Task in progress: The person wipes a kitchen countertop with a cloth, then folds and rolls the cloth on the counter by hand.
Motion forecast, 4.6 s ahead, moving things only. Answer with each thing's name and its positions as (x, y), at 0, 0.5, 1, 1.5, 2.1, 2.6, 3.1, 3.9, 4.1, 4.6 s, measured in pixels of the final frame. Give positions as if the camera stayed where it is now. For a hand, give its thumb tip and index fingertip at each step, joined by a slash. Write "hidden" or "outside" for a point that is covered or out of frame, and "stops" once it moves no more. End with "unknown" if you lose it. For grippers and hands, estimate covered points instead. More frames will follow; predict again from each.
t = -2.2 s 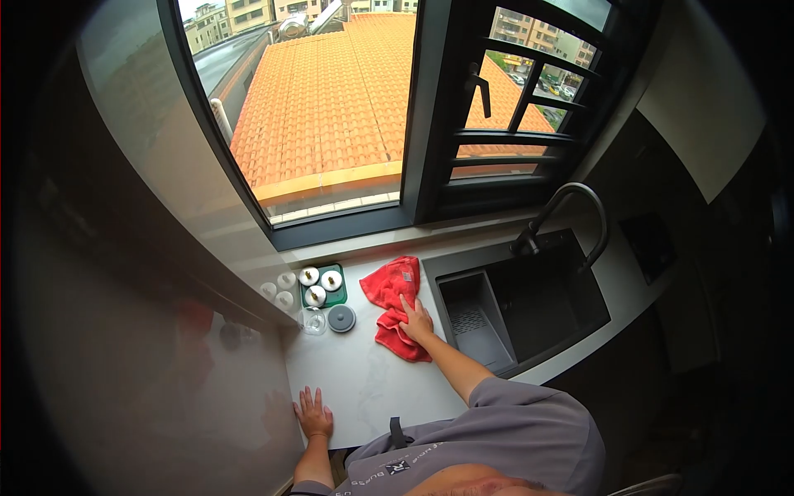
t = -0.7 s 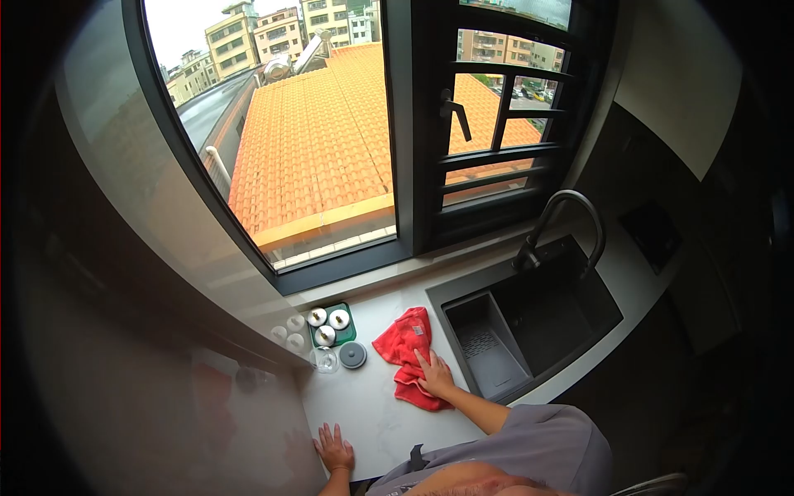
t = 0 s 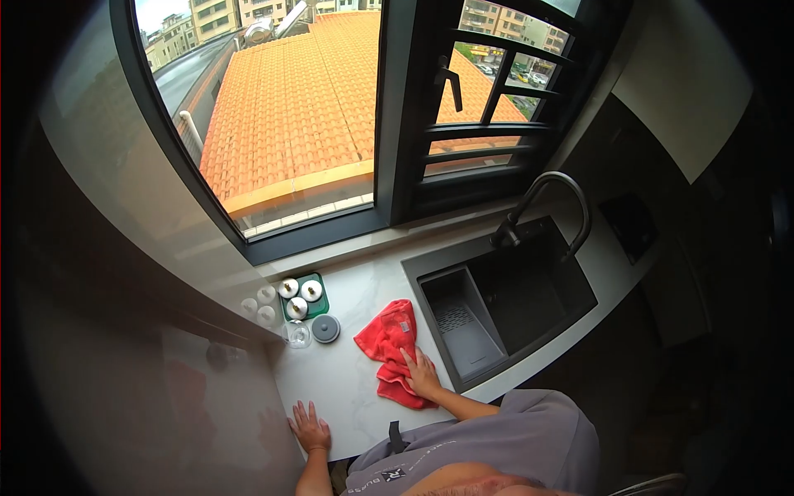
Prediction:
red cloth: (396, 352) (389, 338) (376, 308) (384, 364) (351, 400) (390, 384) (328, 401) (403, 385) (402, 380) (423, 328)
left hand: (322, 422)/(310, 403) (323, 422)/(311, 403) (324, 422)/(310, 403) (399, 375)/(379, 355) (351, 412)/(349, 390) (397, 398)/(403, 375) (327, 417)/(324, 396) (398, 385)/(401, 366) (394, 379)/(389, 362) (363, 410)/(323, 394)
right hand: (405, 377)/(403, 347) (402, 366)/(399, 338) (384, 328)/(380, 301) (395, 392)/(387, 369) (453, 381)/(452, 398) (450, 381)/(454, 400) (450, 382)/(455, 400) (411, 404)/(403, 353) (402, 408)/(412, 345) (425, 335)/(424, 303)

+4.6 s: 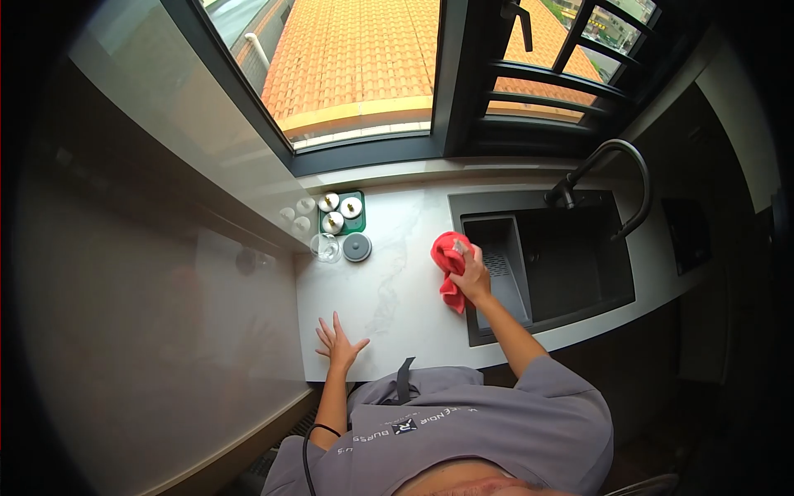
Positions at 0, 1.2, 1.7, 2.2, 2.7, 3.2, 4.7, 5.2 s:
red cloth: (452, 267) (447, 258) (373, 334) (342, 320) (444, 312) (320, 318) (424, 334) (390, 307)
left hand: (371, 337)/(338, 313) (356, 343)/(324, 327) (376, 328)/(344, 320) (347, 319)/(319, 300) (460, 320)/(451, 290) (328, 309)/(296, 300) (430, 346)/(430, 309) (406, 313)/(377, 286)
right hand: (452, 275)/(459, 242) (435, 259)/(452, 228) (363, 346)/(375, 308) (474, 332)/(474, 341) (495, 339)/(493, 354) stops

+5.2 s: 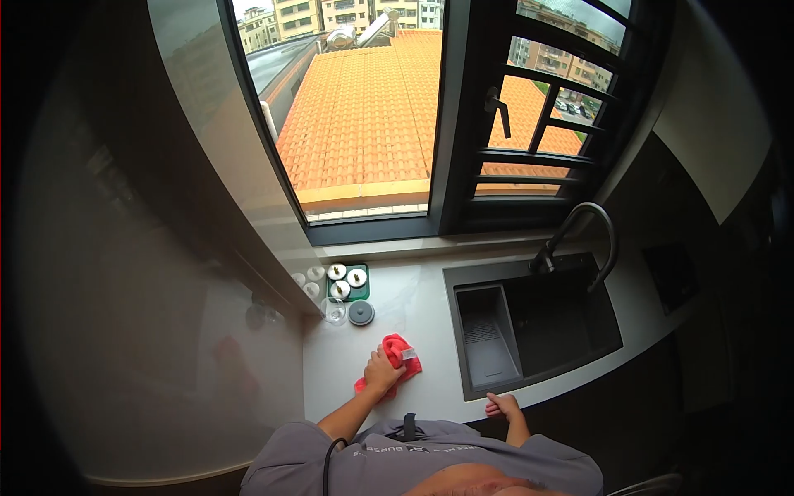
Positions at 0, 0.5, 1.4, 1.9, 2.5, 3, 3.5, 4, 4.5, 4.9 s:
red cloth: (391, 363) (360, 368) (364, 370) (435, 371) (326, 369) (410, 366) (356, 365) (397, 379) (394, 364) (401, 372)
left hand: (406, 368)/(380, 345) (362, 370)/(338, 350) (363, 373)/(341, 351) (445, 377)/(433, 350) (333, 366)/(301, 358) (417, 379)/(413, 348) (365, 363)/(332, 354) (404, 386)/(394, 358) (407, 363)/(378, 346) (404, 378)/(388, 351)

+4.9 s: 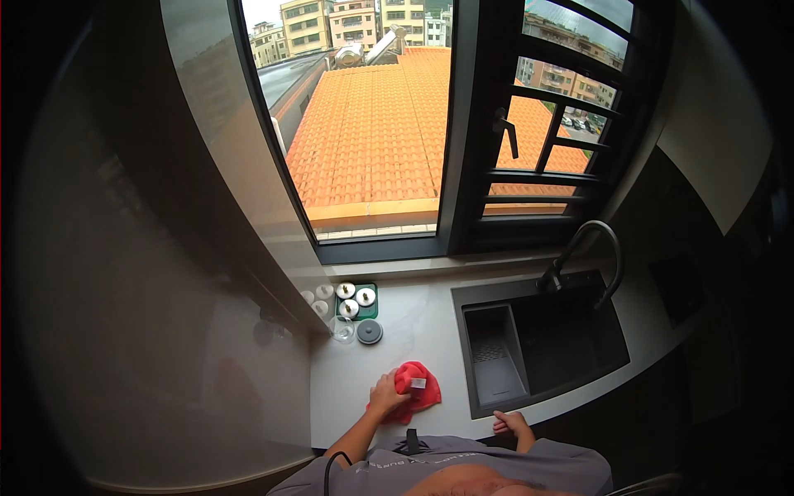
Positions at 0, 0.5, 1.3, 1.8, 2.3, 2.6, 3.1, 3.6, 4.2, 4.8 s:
red cloth: (408, 391) (411, 383) (375, 381) (391, 398) (420, 385) (426, 407) (365, 381) (401, 406) (439, 400) (342, 385)
left hand: (411, 396)/(396, 370) (424, 389)/(402, 367) (385, 382)/(355, 371) (393, 405)/(379, 377) (429, 394)/(411, 369) (427, 415)/(418, 384) (374, 382)/(347, 372) (401, 416)/(399, 388) (444, 412)/(444, 386) (353, 387)/(327, 377)

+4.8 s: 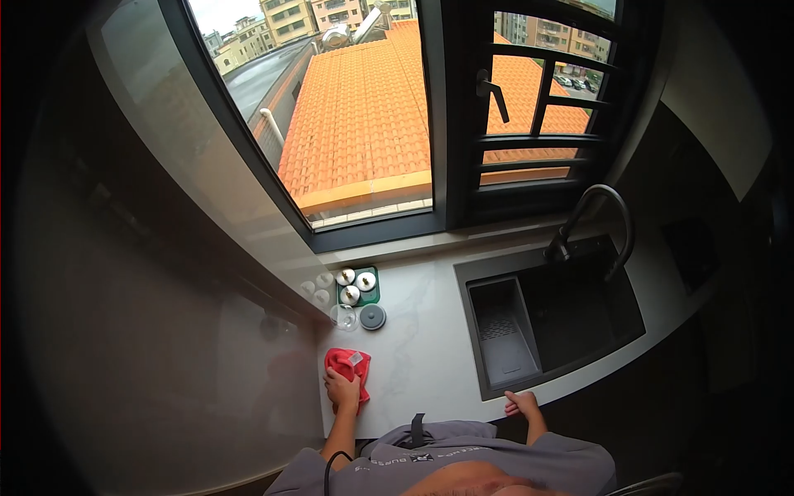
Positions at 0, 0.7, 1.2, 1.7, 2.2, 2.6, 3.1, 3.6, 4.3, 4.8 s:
red cloth: (347, 374) (337, 377) (451, 389) (371, 361) (406, 373) (383, 364) (392, 380) (454, 378) (386, 360) (374, 370)
left hand: (359, 375)/(332, 367) (339, 377)/(313, 371) (447, 399)/(458, 377) (377, 365)/(353, 358) (402, 382)/(383, 362) (391, 370)/(365, 361) (389, 387)/(368, 369) (454, 391)/(444, 363) (395, 370)/(367, 352) (375, 376)/(348, 363)

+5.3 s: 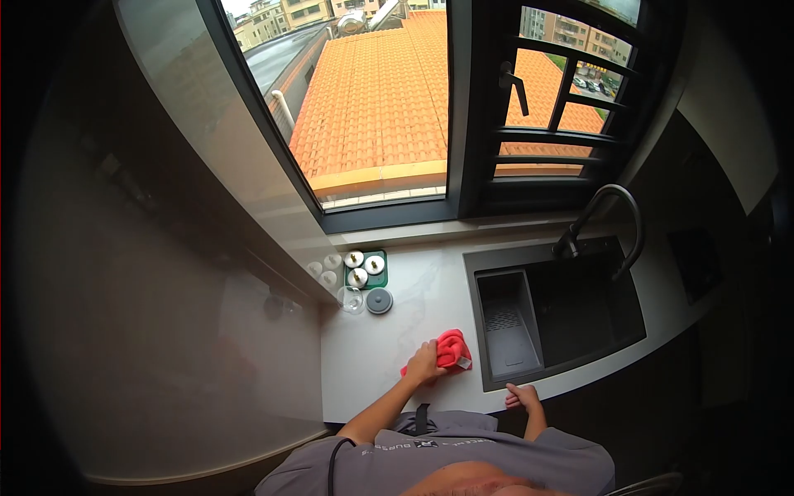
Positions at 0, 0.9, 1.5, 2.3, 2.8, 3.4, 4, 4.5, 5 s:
red cloth: (442, 355) (438, 374) (351, 361) (359, 360) (442, 363) (354, 354) (394, 355) (423, 356) (337, 352)
left hand: (446, 369)/(436, 343) (441, 387)/(440, 361) (354, 367)/(328, 356) (362, 368)/(339, 352) (446, 377)/(436, 358) (361, 359)/(336, 347) (394, 369)/(381, 347) (429, 371)/(410, 347) (347, 356)/(321, 343)

